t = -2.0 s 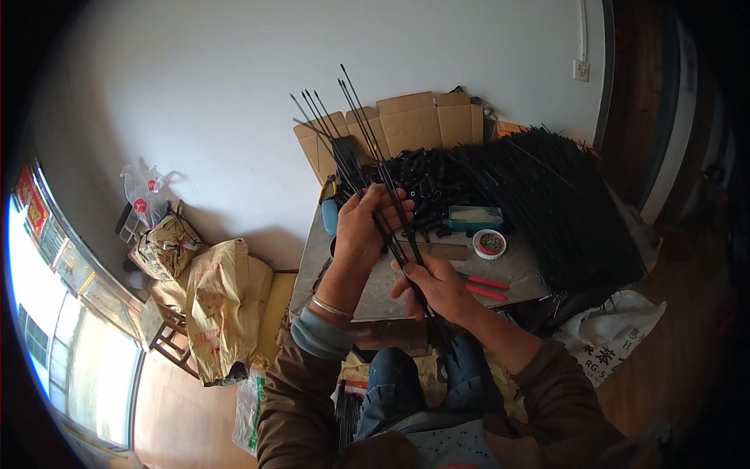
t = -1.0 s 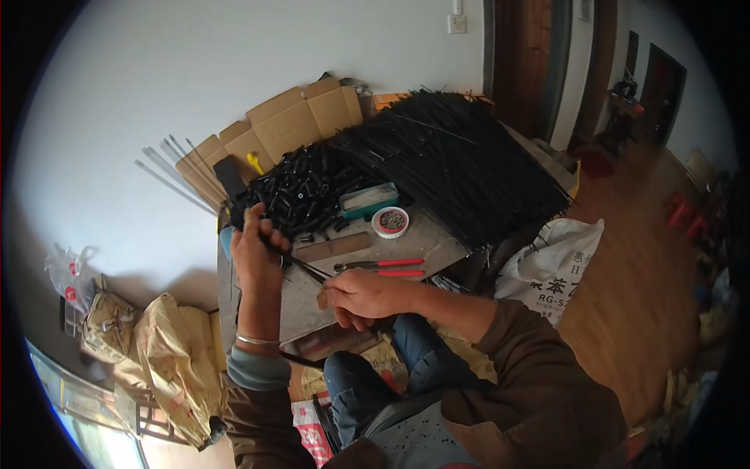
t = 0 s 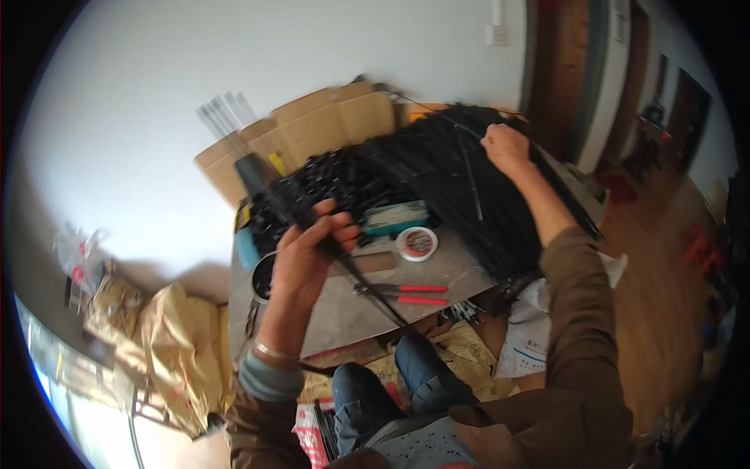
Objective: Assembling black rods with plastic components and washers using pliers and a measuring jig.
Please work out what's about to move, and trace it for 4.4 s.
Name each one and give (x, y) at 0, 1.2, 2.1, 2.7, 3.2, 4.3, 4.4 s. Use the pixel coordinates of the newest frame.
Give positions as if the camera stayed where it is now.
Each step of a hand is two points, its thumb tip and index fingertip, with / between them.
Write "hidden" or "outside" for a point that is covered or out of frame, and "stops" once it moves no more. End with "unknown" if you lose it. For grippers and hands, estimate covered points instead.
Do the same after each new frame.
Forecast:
bundle of black rods: (314, 229) (298, 299) (351, 306) (347, 332) (333, 309) stops
left hand: (321, 217)/(329, 203) (307, 294)/(324, 280) (372, 339)/(383, 331) (372, 347)/(359, 296) (344, 305)/(353, 296) (340, 284)/(353, 281) (339, 283)/(353, 281)
right hand: (481, 141)/(487, 139) (348, 289)/(336, 250) (333, 262)/(311, 252) (330, 333)/(322, 332) (352, 306)/(335, 292) (361, 271)/(349, 267) (362, 271)/(347, 267)

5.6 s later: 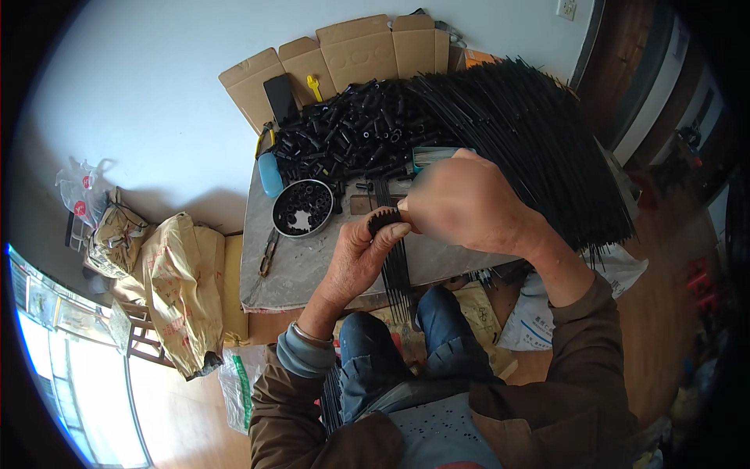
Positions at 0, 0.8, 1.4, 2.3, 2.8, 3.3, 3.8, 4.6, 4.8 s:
thin metal wire: hidden (405, 214) (401, 216) hidden hidden (406, 261) (407, 306) (425, 307) (426, 305)
left hand: (407, 227)/(416, 227) (411, 254)/(408, 216) (416, 260)/(406, 228) (427, 279)/(414, 235) (417, 287)/(398, 232) (414, 312)/(402, 252) (415, 310)/(400, 254) (411, 303)/(403, 253) (408, 303)/(403, 252)
right hand: (428, 210)/(408, 207) (410, 225)/(408, 209) (407, 224)/(409, 213) (379, 217)/(385, 210) (398, 198)/(395, 184) (441, 161)/(444, 159) (421, 164)/(421, 163) (399, 188)/(397, 186) (398, 191)/(399, 189)

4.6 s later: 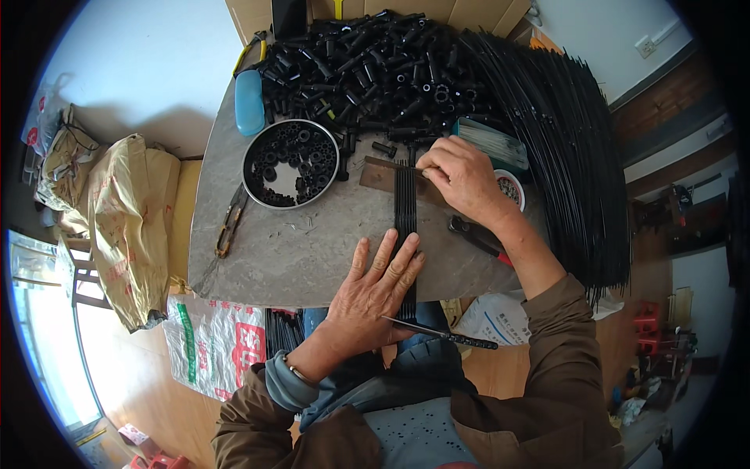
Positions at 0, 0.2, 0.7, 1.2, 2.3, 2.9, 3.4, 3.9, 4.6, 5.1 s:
bundle of black rods: (407, 258) (407, 259) (407, 258) (409, 260) hidden hidden (415, 282) (410, 282) (412, 264) (412, 261)
metal thread snips: (232, 220) (232, 220) (232, 220) (232, 220) (232, 220) (232, 220) (232, 220) (201, 232) (413, 202) (419, 219)
thin metal wire: (436, 332) (436, 329) (445, 325) (448, 319) hidden hidden (487, 265) (495, 278) (494, 277) hidden
left hand: (416, 320)/(420, 256) (412, 318)/(421, 256) (413, 326)/(422, 255) (414, 336)/(422, 255) unknown
right hand: (431, 165)/(429, 161) (426, 167)/(429, 164) (430, 168)/(426, 163) (432, 167)/(426, 160) (439, 168)/(437, 165) (432, 164)/(431, 159) (265, 221)/(251, 210) (215, 225)/(210, 217) (416, 192)/(409, 191) (421, 228)/(415, 210)

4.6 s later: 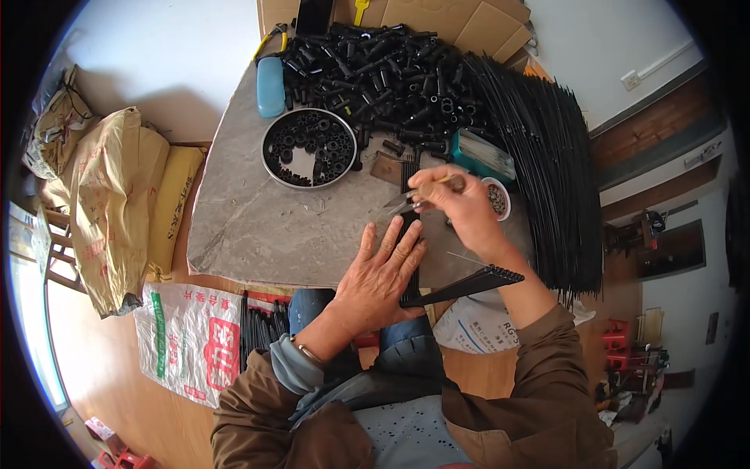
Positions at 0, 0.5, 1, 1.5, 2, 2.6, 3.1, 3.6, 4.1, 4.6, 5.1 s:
metal thread snips: (422, 192) (423, 210) (430, 154) (430, 159) (424, 156) (417, 155) (419, 170) (309, 224) (330, 204) stops
thin metal wire: (486, 266) hidden hidden hidden hidden hidden hidden (462, 271) (397, 282) (388, 313) (375, 326)
thin metal wire: hidden hidden hidden hidden hidden hidden hidden hidden (439, 176) (429, 174) (422, 168)
thin metal wire: hidden hidden hidden hidden hidden hidden hidden hidden hidden (483, 130) (422, 176)
right hand: (425, 184)/(418, 183) (424, 218)/(418, 203) (437, 160)/(441, 150) (433, 162)/(449, 159) (437, 161)/(444, 157) (432, 161)/(433, 158) (431, 174)/(433, 161) (325, 238)/(321, 226) (488, 154)/(488, 155) (493, 145)/(496, 148) (447, 170)/(440, 170)

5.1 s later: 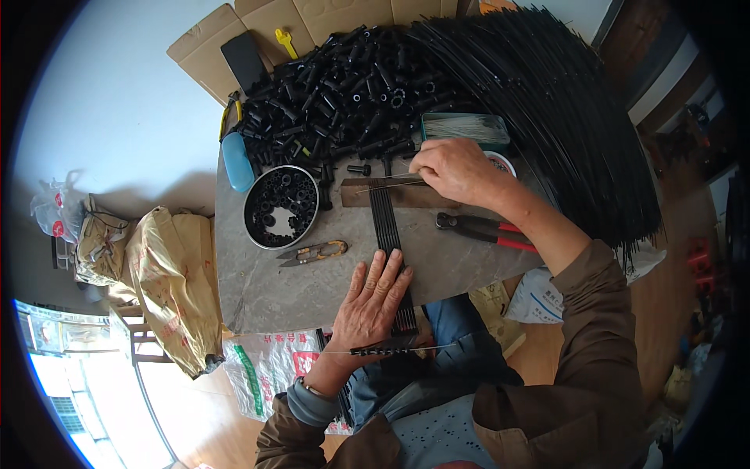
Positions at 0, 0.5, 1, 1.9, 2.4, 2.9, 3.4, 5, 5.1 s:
thin metal wire: (387, 349) (387, 351) (391, 353) (390, 354) (388, 357) (387, 358) (392, 352) (412, 339) (412, 337)
thin metal wire: (401, 185) (401, 184) (400, 185) (396, 185) (394, 185) (389, 186) (388, 185) (383, 186) (382, 186)

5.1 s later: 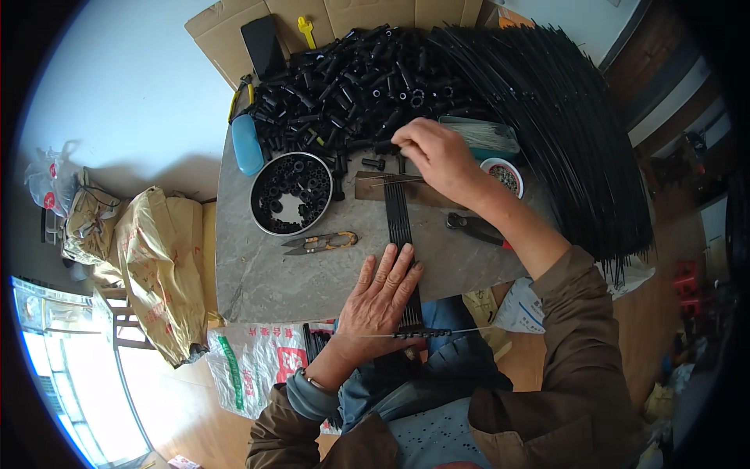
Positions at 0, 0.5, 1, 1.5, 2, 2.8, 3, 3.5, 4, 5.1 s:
bundle of black rods: (404, 267) (309, 288) (398, 364) (391, 352) (410, 301) (431, 327) (429, 323) (421, 312) (419, 325) (421, 329)
left hand: (424, 340)/(417, 264) (374, 331)/(383, 297) (362, 384)/(348, 373) (389, 366)/(394, 375) (423, 340)/(430, 338) (438, 333)/(445, 336) (436, 332)/(442, 339) (431, 321)/(436, 327) (373, 340)/(386, 337) (321, 369)/(325, 374)
right hand: (406, 156)/(403, 152) (386, 243)/(376, 227) (423, 367)/(432, 358) (405, 436)/(401, 425) (411, 380)/(411, 375) (409, 359)/(398, 354) (398, 360)/(387, 354) (408, 350)/(396, 351) (408, 363)/(403, 362) (401, 374)/(394, 378)

